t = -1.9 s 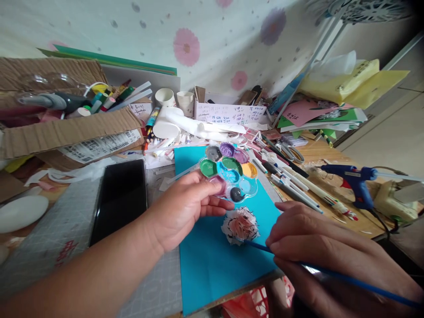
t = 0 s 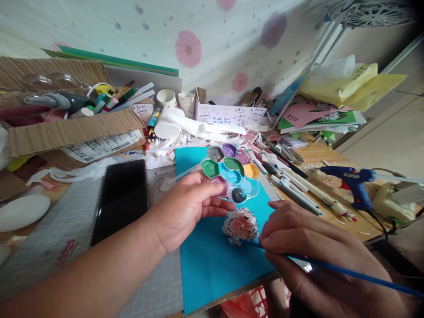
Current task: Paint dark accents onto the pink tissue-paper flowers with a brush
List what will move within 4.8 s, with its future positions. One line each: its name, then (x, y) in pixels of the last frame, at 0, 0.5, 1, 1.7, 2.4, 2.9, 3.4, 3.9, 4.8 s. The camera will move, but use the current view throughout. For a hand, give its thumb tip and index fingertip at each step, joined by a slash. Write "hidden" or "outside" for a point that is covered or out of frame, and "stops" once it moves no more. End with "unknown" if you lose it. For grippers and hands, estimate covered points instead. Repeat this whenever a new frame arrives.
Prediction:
thin blue paintbrush: (325, 264) (315, 212) (311, 211) (307, 210) (304, 210) (309, 210) (313, 215) (313, 213) (323, 216)
right hand: (276, 251)/(269, 260) (285, 215)/(286, 220) (281, 213)/(279, 219) (281, 213)/(279, 218) (278, 214)/(275, 219) (280, 212)/(279, 218) (281, 218)/(277, 223) (281, 213)/(279, 219) (289, 219)/(288, 227)

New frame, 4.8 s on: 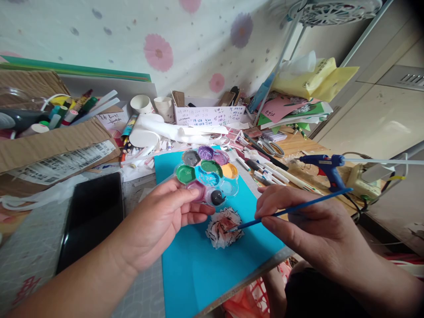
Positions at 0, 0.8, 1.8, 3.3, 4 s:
thin blue paintbrush: (290, 209) (294, 213) (288, 214) (293, 223) (322, 231)
right hand: (261, 217)/(261, 225) (264, 219)/(261, 228) (260, 220)/(258, 227) (260, 229)/(260, 235) (297, 229)/(300, 231)

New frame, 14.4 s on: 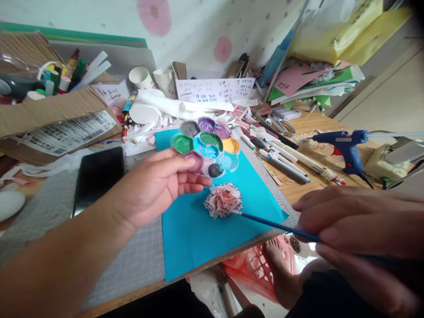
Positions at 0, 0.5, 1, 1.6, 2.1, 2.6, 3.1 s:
thin blue paintbrush: hidden (328, 188) (326, 207) (323, 229) (323, 230) (322, 227) (313, 233)

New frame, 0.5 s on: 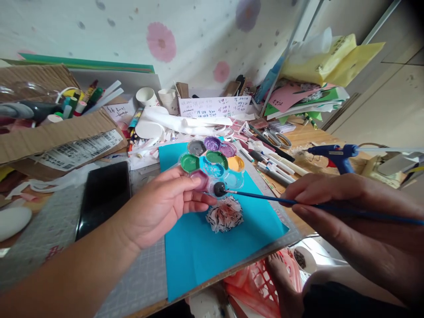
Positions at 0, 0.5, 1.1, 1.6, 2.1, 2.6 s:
thin blue paintbrush: (318, 206) (318, 223) (318, 245) (318, 245) (317, 243) (309, 248)

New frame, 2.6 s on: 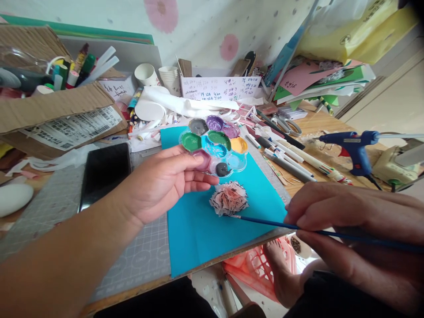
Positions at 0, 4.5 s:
thin blue paintbrush: (325, 233) (364, 148)
right hand: (304, 238)/(305, 238) (339, 148)/(342, 150)

